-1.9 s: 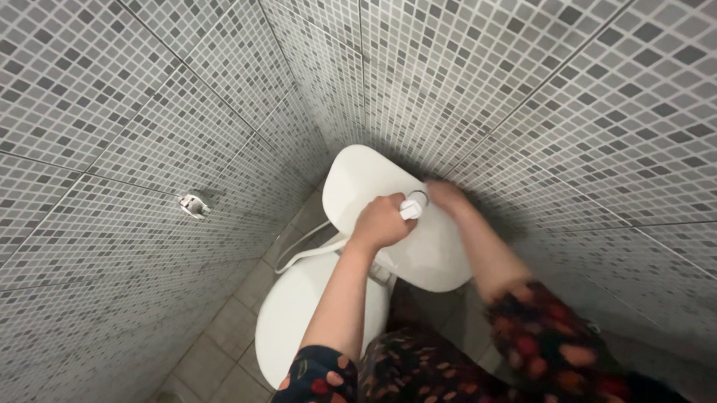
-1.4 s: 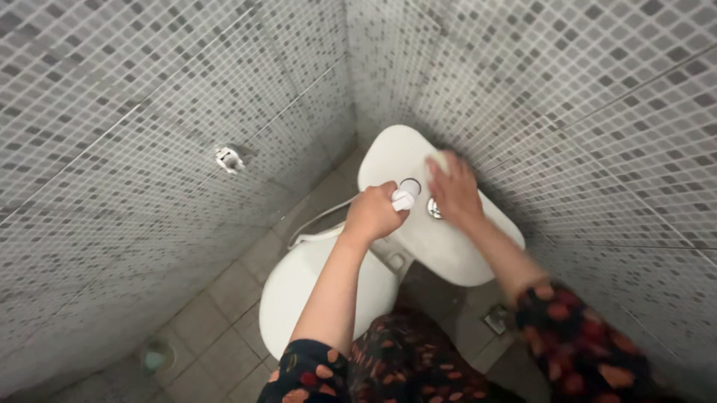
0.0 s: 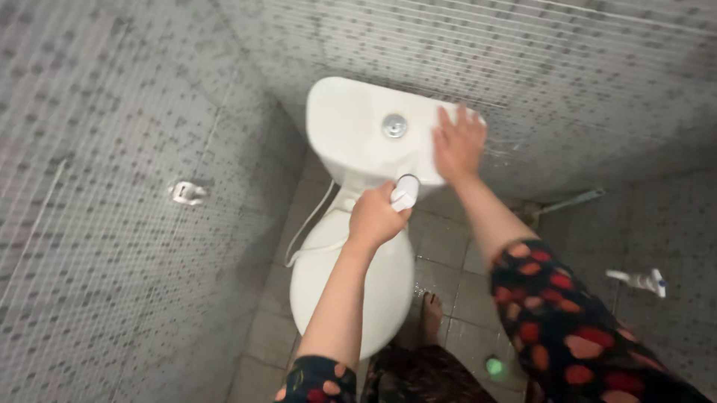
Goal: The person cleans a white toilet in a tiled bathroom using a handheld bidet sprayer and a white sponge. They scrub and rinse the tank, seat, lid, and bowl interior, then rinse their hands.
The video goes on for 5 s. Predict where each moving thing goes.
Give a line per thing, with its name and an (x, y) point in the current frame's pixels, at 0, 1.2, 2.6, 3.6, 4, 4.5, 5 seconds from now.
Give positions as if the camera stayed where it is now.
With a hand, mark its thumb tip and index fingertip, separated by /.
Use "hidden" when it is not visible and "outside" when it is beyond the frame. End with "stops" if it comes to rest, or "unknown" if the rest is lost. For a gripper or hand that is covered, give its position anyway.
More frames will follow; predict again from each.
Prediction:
white handheld bidet sprayer: (403, 194) (337, 209) (319, 176) (441, 169) (452, 171) (470, 181) (411, 201)
left hand: (405, 204)/(394, 198) (342, 215)/(333, 210) (323, 185)/(319, 181) (444, 182)/(431, 178) (457, 183)/(445, 177) (474, 185)/(461, 182) (411, 211)/(400, 208)
right hand: (423, 129)/(429, 107) (389, 186)/(368, 179) (336, 142)/(324, 121) (430, 107)/(430, 84) (481, 103)/(456, 97) (469, 130)/(453, 122) (450, 139)/(431, 133)

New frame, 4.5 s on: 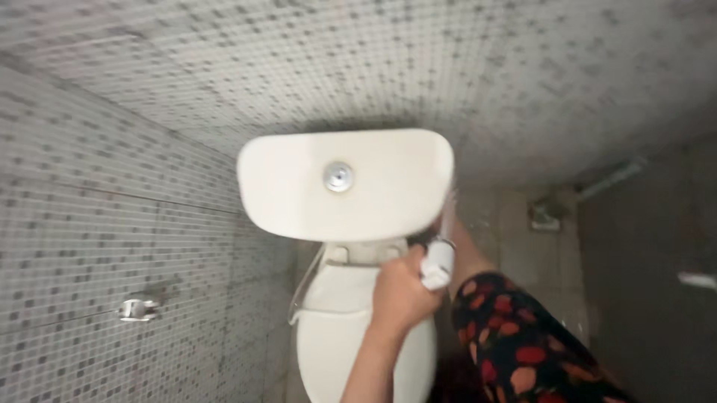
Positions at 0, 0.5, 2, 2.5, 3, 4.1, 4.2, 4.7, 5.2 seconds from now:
white handheld bidet sprayer: (437, 264) (384, 292) (420, 273) (426, 268) (425, 281) (430, 290) (433, 291) (446, 293) (460, 290)
left hand: (442, 269)/(428, 266) (386, 304)/(375, 300) (423, 289)/(419, 281) (423, 287)/(425, 280) (416, 293)/(418, 289) (421, 302)/(420, 294) (424, 305)/(423, 297) (436, 303)/(436, 297) (452, 305)/(453, 296)
right hand: (449, 173)/(430, 168) (429, 189)/(409, 186) (438, 240)/(423, 231) (464, 242)/(444, 234) (453, 232)/(433, 223) (440, 235)/(428, 226) (443, 236)/(429, 228) (448, 242)/(431, 235) (497, 262)/(472, 252)

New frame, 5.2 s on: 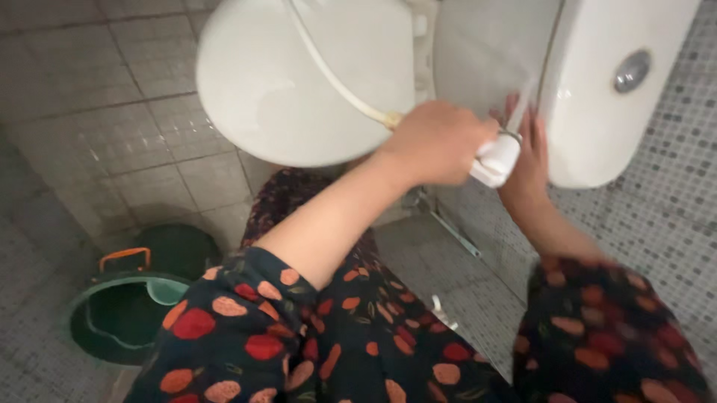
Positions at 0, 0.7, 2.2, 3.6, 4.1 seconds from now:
white handheld bidet sprayer: (496, 159) (510, 174) (552, 136) (565, 127) (569, 128)
left hand: (466, 156)/(476, 148) (475, 171)/(488, 164) (519, 123)/(529, 123) (533, 132)/(541, 126) (536, 131)/(540, 124)
right hand: (497, 132)/(499, 98) (538, 74)/(554, 42) (534, 93)/(530, 87) (596, 35)/(600, 42) (581, 56)/(580, 48)

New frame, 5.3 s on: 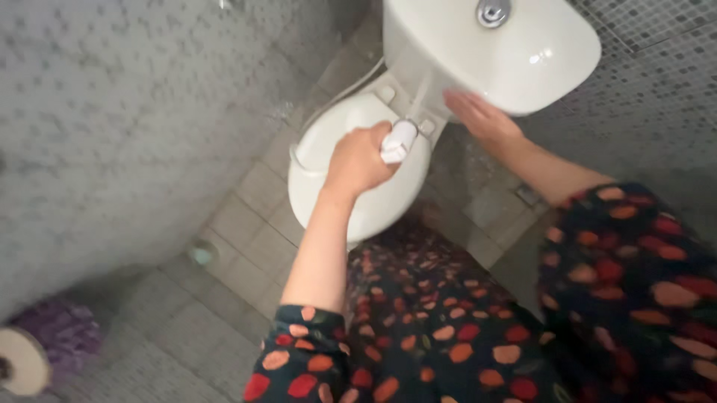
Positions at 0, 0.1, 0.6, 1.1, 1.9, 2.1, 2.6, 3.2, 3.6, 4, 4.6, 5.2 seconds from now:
white handheld bidet sprayer: (398, 141) (400, 143) (413, 138) (428, 136) (520, 156) (555, 148) (581, 148) (526, 129) (521, 133) (514, 130) (529, 132) (544, 114)
round white sponge: hidden hidden (469, 110) (500, 85) hidden hidden hidden hidden (500, 81) (495, 75) (497, 74) (623, 176)
left hand: (396, 151)/(387, 146) (401, 152)/(391, 146) (415, 147)/(408, 134) (431, 147)/(422, 133) (521, 167)/(515, 157) (559, 153)/(551, 145) (578, 153)/(575, 141) (528, 136)/(521, 128) (522, 139)/(510, 133) (513, 142)/(501, 130) (525, 146)/(519, 134) (538, 128)/(533, 114)
right hand: (468, 123)/(449, 100) (466, 122)/(449, 96) (483, 116)/(470, 89) (503, 86)/(496, 51) (560, 82)/(558, 69) (555, 87)/(577, 75) (567, 47)/(564, 34) (505, 68)/(494, 63) (531, 68)/(505, 57) (505, 59)/(499, 55) (511, 49)/(510, 38) (631, 164)/(640, 138)

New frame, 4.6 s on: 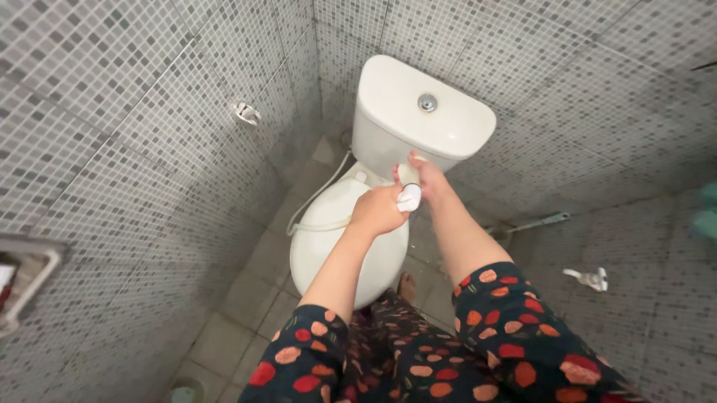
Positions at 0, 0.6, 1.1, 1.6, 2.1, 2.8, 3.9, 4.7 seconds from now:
white handheld bidet sprayer: (409, 198) (416, 184) (365, 181) (302, 169) (306, 202) (307, 226) (264, 194) (311, 250)
round white sponge: (408, 175) (509, 241) (505, 292) (473, 321) (409, 348) (413, 382) (410, 396) (417, 399)
left hand: (407, 208)/(403, 201) (413, 193)/(410, 185) (364, 196)/(359, 182) (306, 185)/(301, 175) (304, 218)/(304, 204) (304, 238)/(304, 225) (260, 207)/(263, 192) (307, 260)/(305, 248)
right hand: (412, 156)/(412, 151) (508, 229)/(512, 210) (506, 283)/(510, 259) (476, 312)/(480, 286) (414, 339)/(424, 314) (412, 373)/(426, 343) (411, 386)/(425, 357) (419, 390)/(434, 361)

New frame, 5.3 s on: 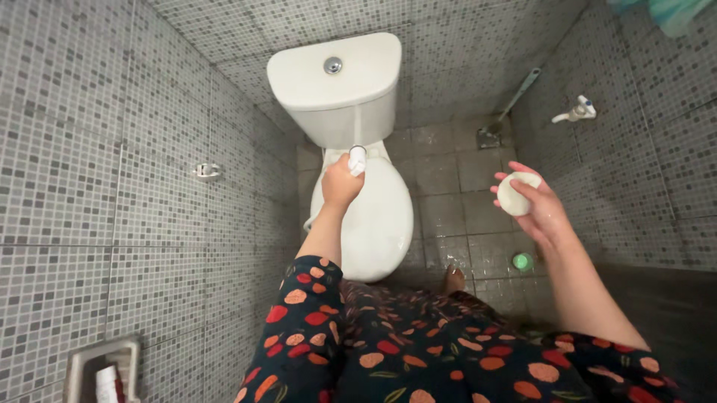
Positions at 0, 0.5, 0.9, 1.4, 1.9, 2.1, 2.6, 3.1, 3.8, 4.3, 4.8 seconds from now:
white handheld bidet sprayer: (356, 161) (390, 147) (389, 172) (373, 202) (372, 198) (364, 198) (363, 194) (352, 176) (355, 174) (350, 178) (363, 171)
round white sponge: (518, 194) (538, 196) (559, 198) (534, 199) (523, 210) (506, 208) hidden hidden (359, 170) (367, 168) (375, 166)
left hand: (359, 166)/(352, 163) (388, 153)/(383, 150) (388, 180)/(384, 176) (375, 213)/(372, 207) (373, 209)/(369, 203) (366, 208)/(361, 203) (366, 198)/(363, 197) (354, 178)/(350, 178) (356, 174)/(354, 177) (353, 178)/(350, 180) (362, 173)/(360, 177)
right hand: (514, 182)/(511, 165) (534, 183)/(530, 165) (557, 186)/(553, 167) (530, 188)/(525, 170) (517, 198)/(513, 180) (503, 200)/(501, 185) (390, 224)/(388, 207) (361, 174)/(367, 176) (365, 170)/(358, 168) (352, 177)/(347, 178) (380, 167)/(374, 166)

